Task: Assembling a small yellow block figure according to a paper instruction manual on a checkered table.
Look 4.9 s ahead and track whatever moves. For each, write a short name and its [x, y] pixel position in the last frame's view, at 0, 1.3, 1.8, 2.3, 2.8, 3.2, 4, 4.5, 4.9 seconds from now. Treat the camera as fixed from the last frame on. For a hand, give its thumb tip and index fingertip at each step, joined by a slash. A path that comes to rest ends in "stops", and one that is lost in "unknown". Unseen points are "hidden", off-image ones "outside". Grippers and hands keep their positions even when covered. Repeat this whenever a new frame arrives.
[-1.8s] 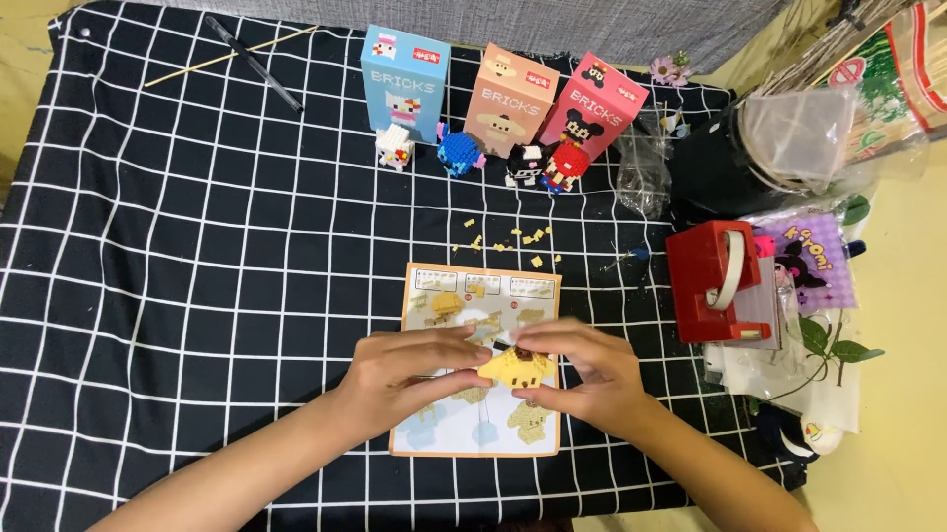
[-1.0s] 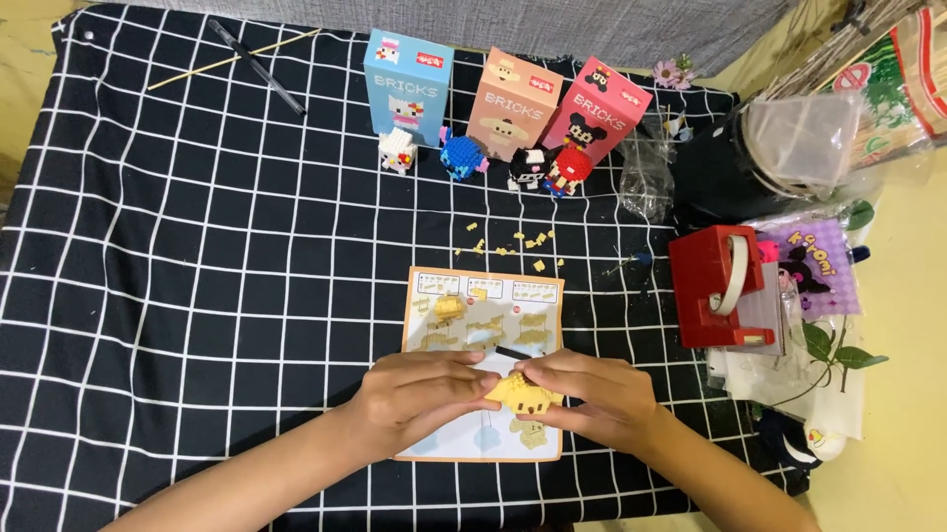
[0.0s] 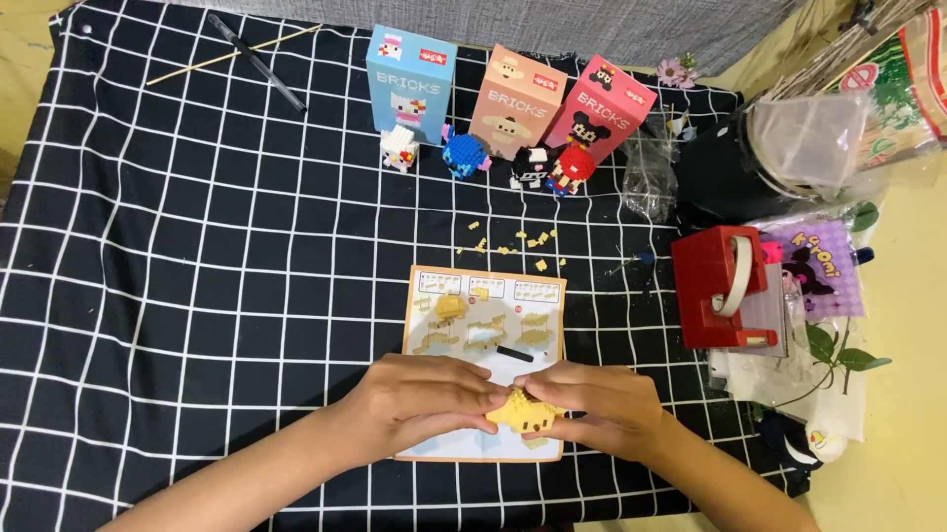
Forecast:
yellow block head with brown hat: [525, 412] [531, 408] [520, 397] [516, 409] [534, 349] [544, 337] [561, 342] [567, 353] [562, 304]
left hand: [487, 439]/[503, 399] [495, 428]/[497, 405] [502, 420]/[514, 379] [500, 424]/[512, 387] [498, 394]/[493, 303] [463, 331]/[475, 300] [453, 322]/[464, 303] [445, 315]/[465, 291] [443, 322]/[454, 280]
right hand: [530, 437]/[532, 388] [524, 430]/[533, 381] [518, 417]/[529, 370] [518, 423]/[527, 381] [544, 354]/[520, 320] [565, 329]/[521, 327] [580, 348]/[529, 338] [583, 351]/[534, 348] [568, 323]/[558, 282]

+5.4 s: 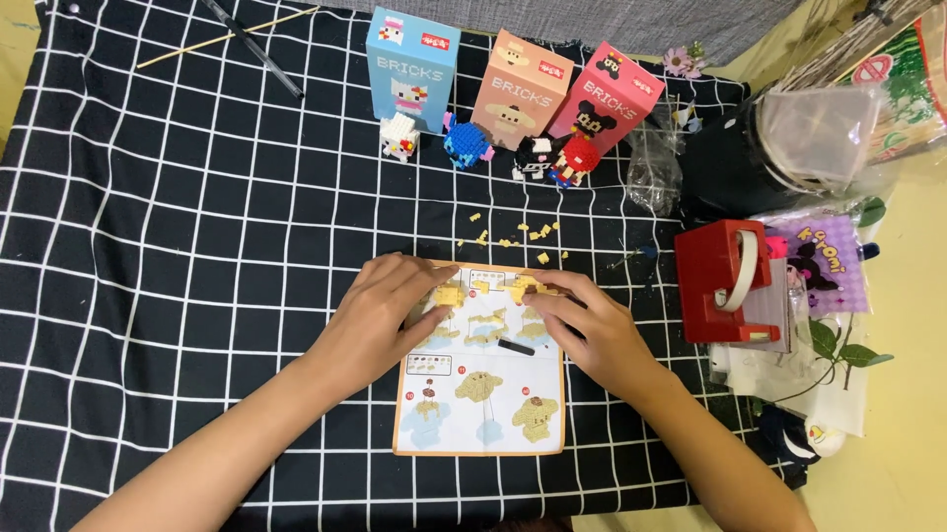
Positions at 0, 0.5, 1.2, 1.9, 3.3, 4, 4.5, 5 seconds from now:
yellow block head with brown hat: [525, 290] [527, 293] [525, 299] [526, 304] [526, 304] [526, 304] [526, 304] [516, 306]
small yellow block body assembly: [448, 296] [448, 295] [449, 295] [448, 295] [501, 372] [502, 371] [502, 369] [429, 274]
left hand: [445, 313]/[450, 281] [444, 312]/[451, 280] [443, 317]/[449, 280] [433, 327]/[443, 262] [492, 385]/[503, 361] [501, 394]/[500, 364] [498, 389]/[500, 363] [427, 285]/[429, 260]
right hand: [543, 311]/[526, 299] [542, 308]/[538, 277] [540, 316]/[533, 283] [560, 306]/[540, 288] [519, 368]/[518, 361] [519, 367]/[519, 364] [517, 364]/[517, 362] [529, 330]/[525, 304]

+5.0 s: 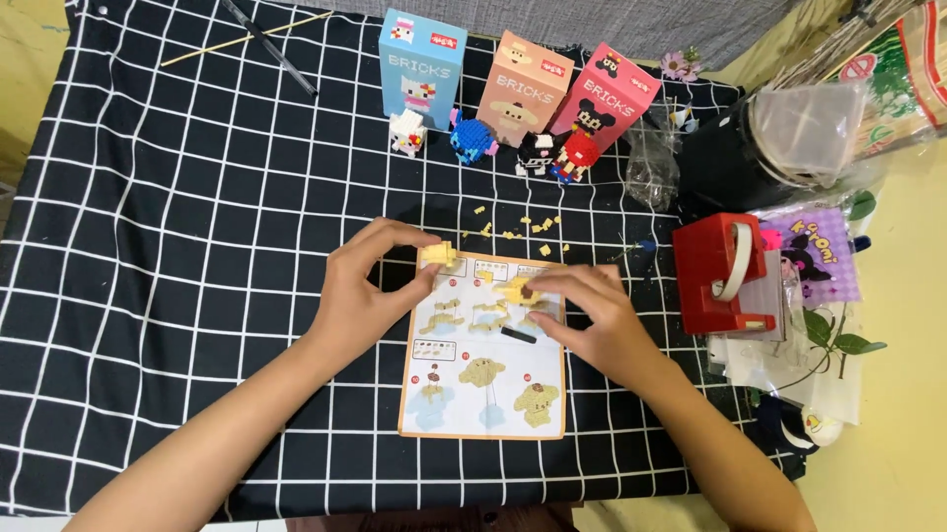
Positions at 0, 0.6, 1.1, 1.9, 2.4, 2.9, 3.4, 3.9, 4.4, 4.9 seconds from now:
yellow block head with brown hat: [519, 293] [508, 315] stops
small yellow block body assembly: [438, 256] [447, 265] [448, 273] [457, 279] stops
left hand: [435, 268]/[437, 242] [441, 278]/[448, 257] [442, 285]/[448, 264] [452, 294]/[454, 273] [457, 297]/[457, 279] [458, 301]/[458, 282] [458, 303]/[460, 283] [455, 302]/[455, 283] [457, 298]/[454, 296] [457, 299]/[455, 283]
right hand: [533, 315]/[529, 289] [543, 287]/[531, 282] [495, 284]/[490, 275] [476, 286]/[470, 275] [475, 286]/[468, 277] [476, 291]/[473, 285] [475, 289]/[471, 288] [470, 290]/[467, 289] [469, 296]/[467, 293] [591, 248]/[572, 237]

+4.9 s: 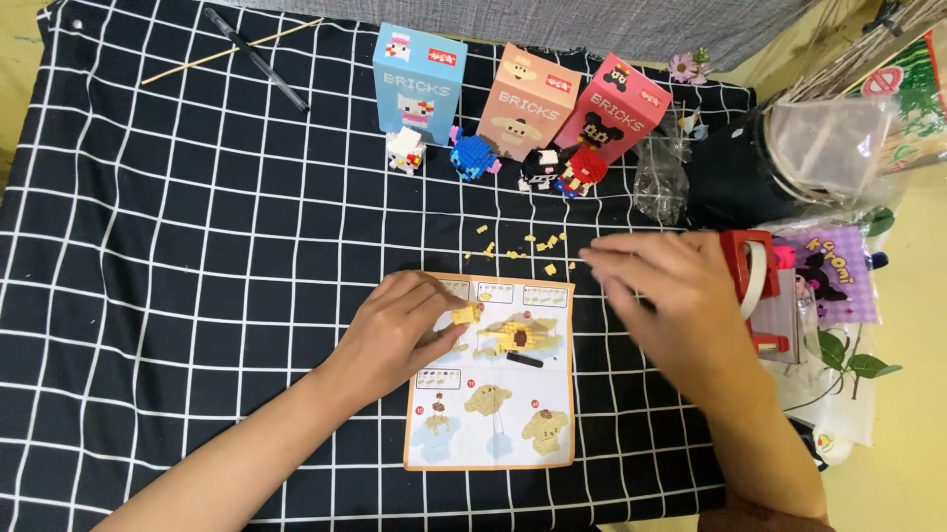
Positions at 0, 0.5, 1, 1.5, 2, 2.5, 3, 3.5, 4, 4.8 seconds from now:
right hand: [602, 279]/[582, 268] [574, 261]/[565, 262] [570, 251]/[565, 242] [559, 250]/[555, 246] [559, 251]/[556, 243] [554, 244]/[549, 245] [550, 244]/[546, 246] [502, 253]/[495, 251] [489, 243]/[485, 245] [473, 317]/[470, 320]

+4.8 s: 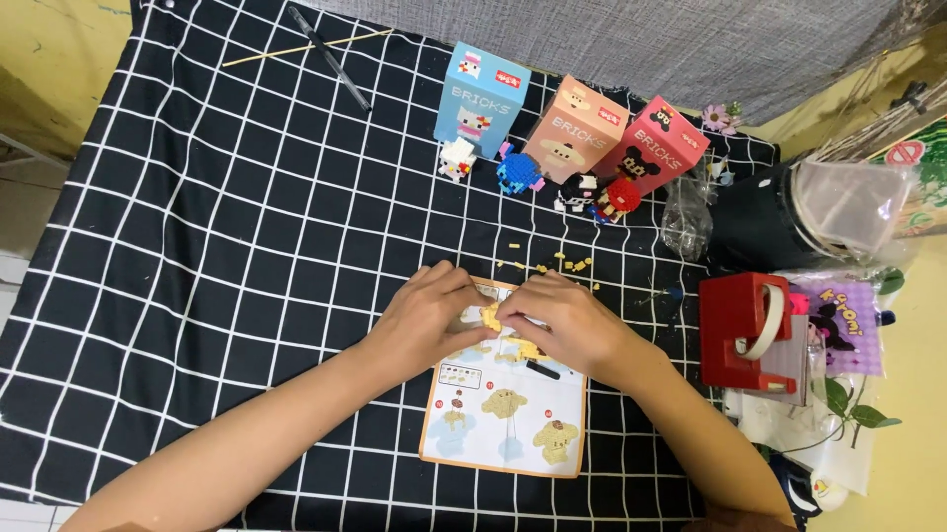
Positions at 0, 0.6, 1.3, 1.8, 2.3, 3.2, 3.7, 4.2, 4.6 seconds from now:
left hand: [491, 333]/[487, 306] [491, 331]/[485, 308] [492, 331]/[485, 306] [492, 331]/[485, 307] [489, 336]/[484, 314] [505, 347]/[497, 272] [496, 327]/[500, 302] [497, 326]/[498, 320] [498, 323]/[505, 302]
right hand: [505, 321]/[502, 323] [507, 319]/[501, 323] [504, 323]/[504, 329] [502, 321]/[500, 327] [503, 318]/[498, 318] [529, 303]/[507, 295] [512, 314]/[503, 310] [536, 312]/[527, 312] [526, 321]/[522, 314]

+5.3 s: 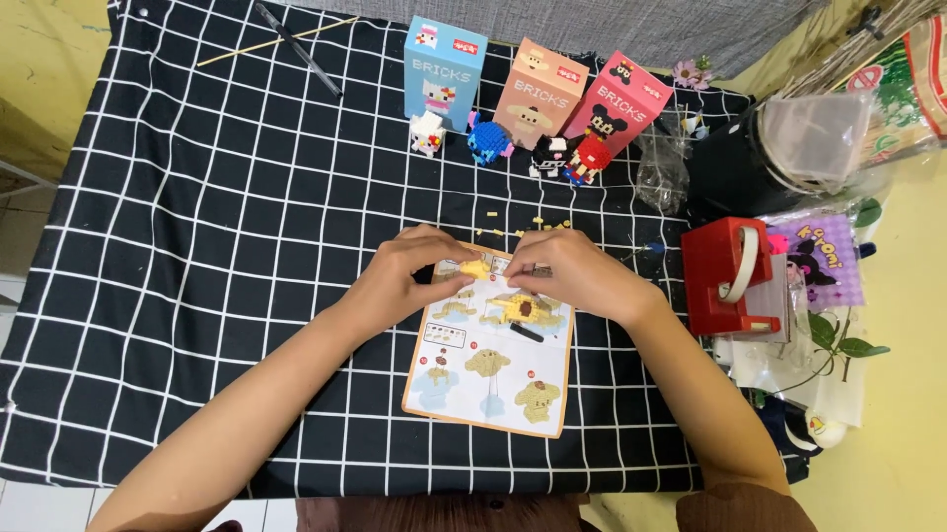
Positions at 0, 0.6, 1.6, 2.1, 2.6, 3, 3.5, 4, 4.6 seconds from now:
left hand: [469, 282]/[477, 259] [472, 285]/[479, 278] [475, 282]/[474, 275] [467, 288]/[475, 264] [472, 285]/[471, 250] [468, 283]/[466, 261] [467, 280]/[468, 262] [472, 280]/[474, 253] [469, 278]/[476, 237]
right hand: [513, 282]/[508, 281] [529, 272]/[531, 273] [551, 257]/[549, 257] stops

